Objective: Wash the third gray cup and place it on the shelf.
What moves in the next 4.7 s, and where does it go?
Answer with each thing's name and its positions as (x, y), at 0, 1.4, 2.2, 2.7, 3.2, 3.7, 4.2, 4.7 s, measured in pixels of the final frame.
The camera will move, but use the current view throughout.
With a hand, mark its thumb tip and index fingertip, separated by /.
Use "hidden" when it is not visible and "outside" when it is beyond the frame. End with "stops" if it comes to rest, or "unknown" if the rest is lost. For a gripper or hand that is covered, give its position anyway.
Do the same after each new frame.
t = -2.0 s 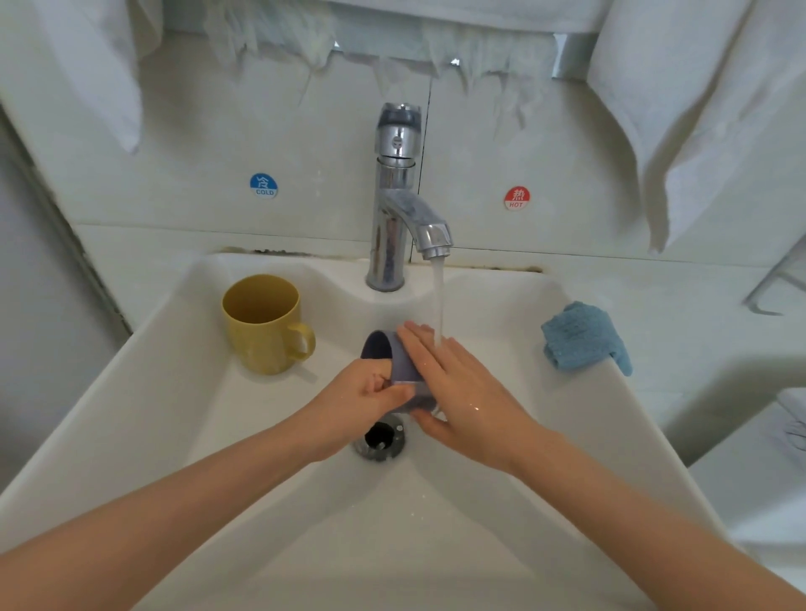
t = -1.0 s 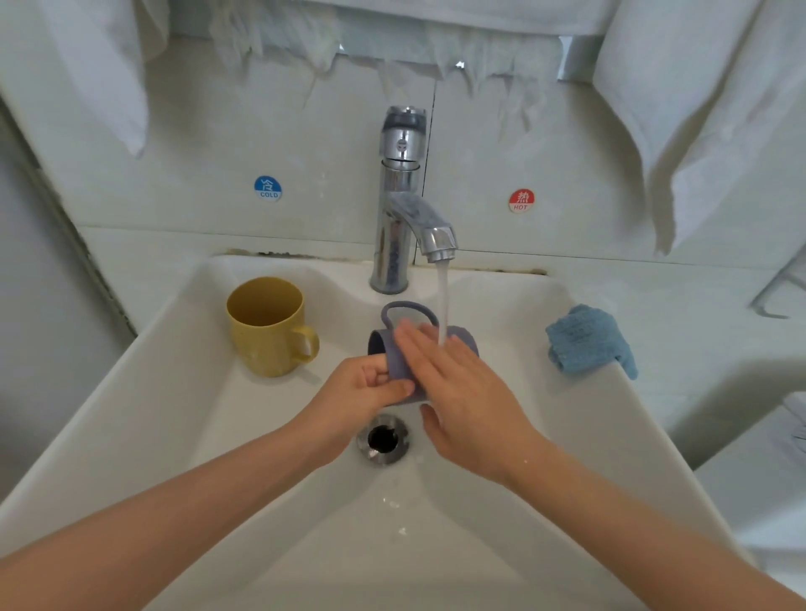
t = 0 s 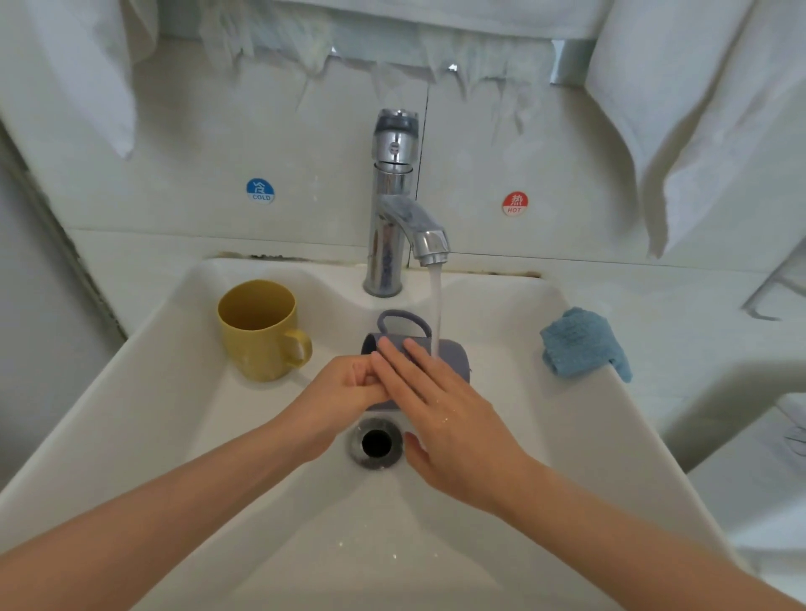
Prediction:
gray mug: (416, 365) (394, 356) (399, 360) (402, 367) (405, 371) (417, 367) (426, 364) (414, 375)
left hand: (404, 382)/(423, 371) (415, 387)/(423, 377) (397, 373)/(412, 347) (400, 387)/(415, 353) (397, 382)/(405, 351) (400, 379)/(419, 350) (411, 412)/(428, 376) (408, 356)/(417, 359)
right hand: (411, 436)/(379, 356) (412, 431)/(406, 348) (456, 388)/(441, 310) (441, 393)/(418, 318) (459, 393)/(436, 318) (466, 395)/(447, 336) (430, 396)/(441, 314) (408, 406)/(433, 336)

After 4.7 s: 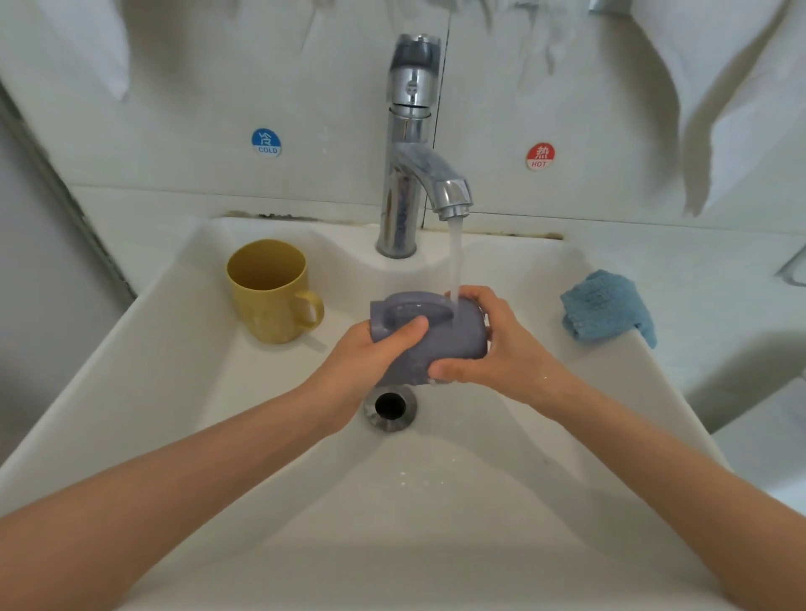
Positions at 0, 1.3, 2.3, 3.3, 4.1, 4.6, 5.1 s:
gray mug: (431, 336) (420, 340) (430, 325) (441, 328) (435, 330) (436, 312) (429, 318)
left hand: (424, 316)/(433, 321) (425, 328)/(419, 354) (457, 368)/(471, 336) (458, 397)/(433, 368) (439, 372)/(442, 372) (422, 347)/(435, 331) (452, 361)/(461, 356)
right hand: (424, 368)/(451, 296) (465, 382)/(442, 308) (424, 373)/(429, 295) (425, 377)/(440, 289) (428, 383)/(437, 303) (423, 363)/(445, 284) (420, 375)/(434, 299)

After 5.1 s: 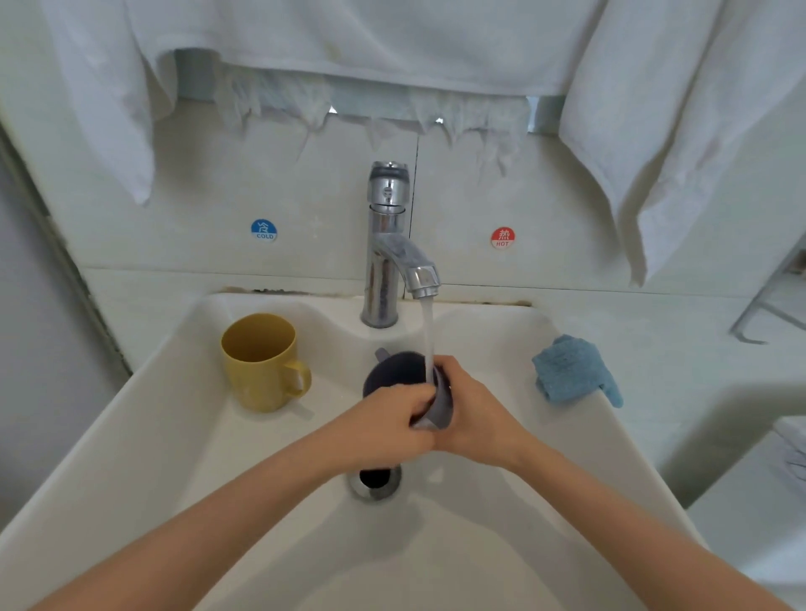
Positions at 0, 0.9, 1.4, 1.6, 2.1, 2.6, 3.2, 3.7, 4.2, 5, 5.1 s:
gray mug: (408, 385) (403, 391) (409, 393) (396, 392) (394, 387) (424, 401) (406, 398) (431, 435) (425, 421) (408, 399) (402, 407)
left hand: (431, 426)/(438, 422) (443, 439)/(444, 380) (395, 427)/(405, 416) (428, 421)/(437, 419) (421, 409)/(422, 396) (397, 429)/(420, 414) (405, 451)/(420, 429) (421, 402)/(415, 409) (373, 362)/(380, 349) (387, 362)/(400, 406) (385, 360)/(411, 399)
right hand: (401, 441)/(413, 366) (413, 429)/(410, 362) (403, 444)/(409, 363) (388, 447)/(396, 371) (417, 440)/(400, 379) (424, 447)/(411, 366) (402, 449)/(403, 376) (434, 454)/(418, 400) (424, 445)/(422, 385) (405, 442)/(404, 366) (402, 446)/(396, 370)

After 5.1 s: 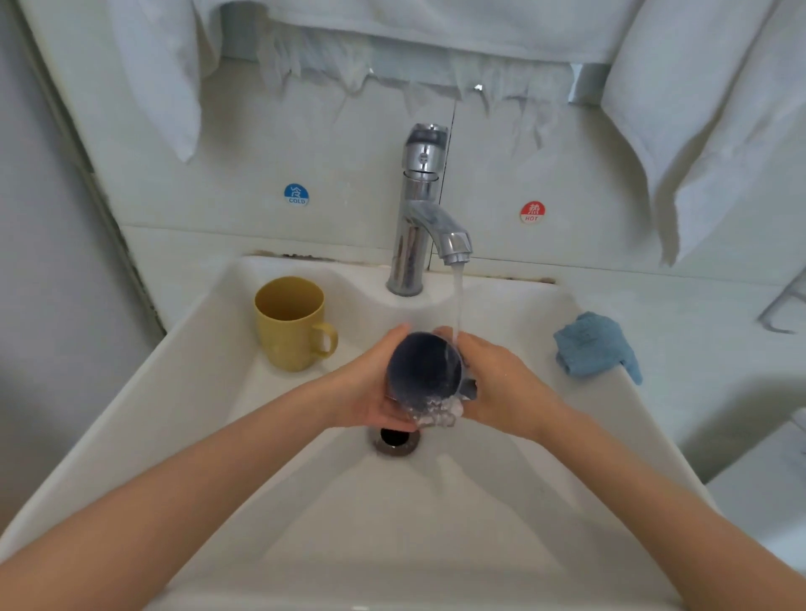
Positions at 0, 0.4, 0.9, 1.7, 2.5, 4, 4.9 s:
gray mug: (426, 372) (420, 368) (417, 370) (428, 384) (441, 363) (416, 353) (412, 347)
blue cloth: (594, 346) (594, 346) (594, 346) (594, 346) (594, 346) (578, 350) (490, 394)
left hand: (412, 326)/(433, 366) (424, 349)/(421, 358) (411, 420)/(405, 302) (433, 169)/(430, 96) (457, 367)/(432, 298) (388, 329)/(398, 331) (386, 315)/(399, 331)
right hand: (425, 408)/(422, 337) (445, 402)/(439, 323) (426, 372)/(437, 331) (428, 371)/(441, 339) (428, 381)/(449, 306) (594, 348)/(553, 338) (465, 356)/(451, 345)

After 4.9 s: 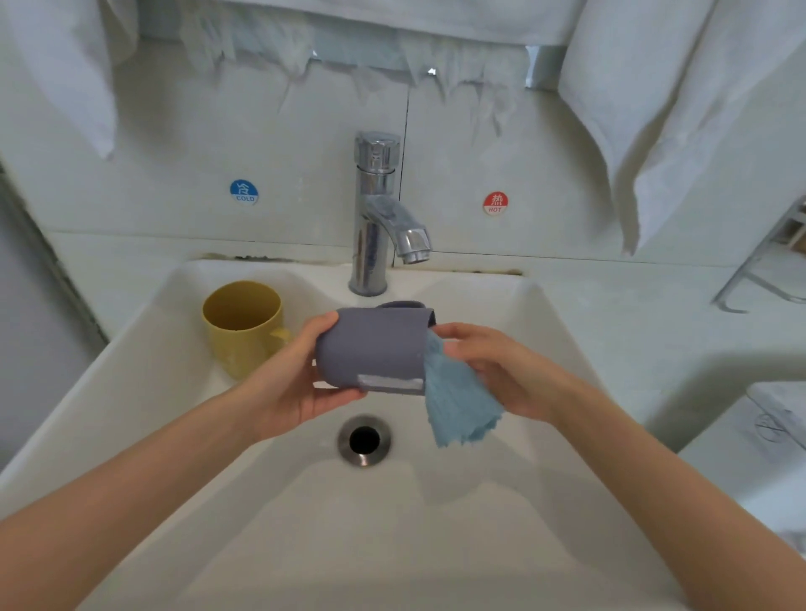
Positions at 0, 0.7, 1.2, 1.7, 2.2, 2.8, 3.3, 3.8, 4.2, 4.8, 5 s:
gray mug: (375, 349) (380, 369) (408, 352) (389, 374) (402, 369) (390, 369) (409, 361) (391, 369) (394, 366) (385, 366) (385, 369)
blue cloth: (456, 397) (453, 403) (469, 368) (448, 389) (470, 403) (447, 388) (470, 403) (442, 397) (460, 408) (437, 406) (442, 390)
left hand: (346, 318)/(362, 333) (350, 322)/(362, 333) (367, 373)/(359, 301) (364, 334)/(387, 346) (396, 406)/(387, 318) (365, 337)/(378, 333) (395, 398)/(385, 308) (358, 331)/(392, 342) (379, 366)/(372, 309) (347, 321)/(384, 349) (371, 340)/(380, 343)
right hand: (428, 358)/(414, 347) (451, 421)/(398, 391) (420, 391)/(416, 366) (401, 420)/(399, 393) (414, 374)/(402, 358) (393, 412)/(388, 373) (406, 382)/(405, 347) (400, 412)/(417, 410) (409, 389)/(390, 373) (400, 413)/(408, 400) (389, 415)/(390, 384)

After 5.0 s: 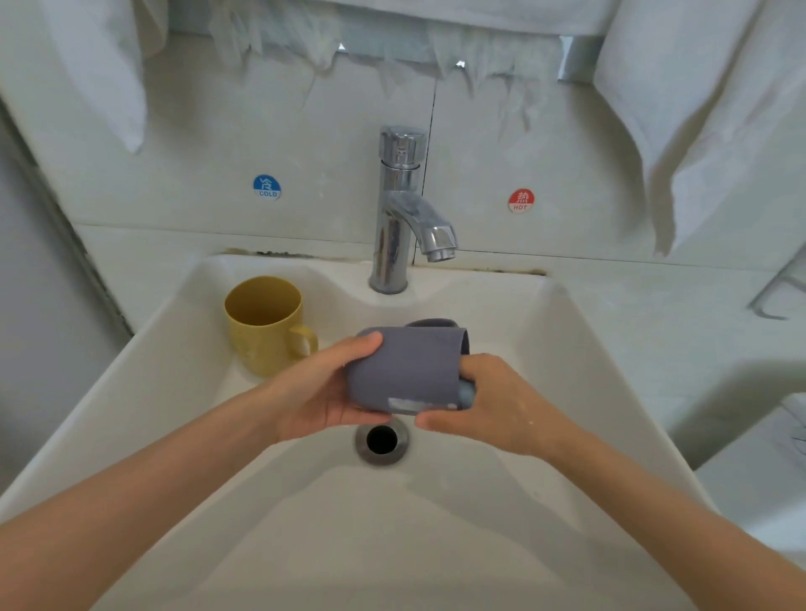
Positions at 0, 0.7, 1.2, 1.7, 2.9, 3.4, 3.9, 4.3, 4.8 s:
gray mug: (407, 369) (417, 346) (410, 351) (408, 344) (399, 332) (401, 343) (386, 336) (384, 324) (413, 363)
blue cloth: (466, 393) (477, 385) (470, 379) (494, 368) (438, 348) (472, 320) (449, 346) (449, 367) (484, 355)
left hand: (394, 339)/(401, 342) (356, 299)/(394, 318) (392, 327)/(396, 320) (388, 337)/(379, 310) (395, 336)/(416, 336) (439, 360)/(384, 331) (402, 335)/(390, 334) (367, 333)/(413, 345) (396, 368)/(439, 380)
right hand: (410, 416)/(411, 384) (421, 384)/(429, 379) (427, 420)/(421, 371) (461, 360)/(438, 331) (431, 357)/(409, 319) (458, 321)/(457, 299) (428, 352)/(428, 329) (431, 384)/(427, 353) (444, 364)/(464, 335)

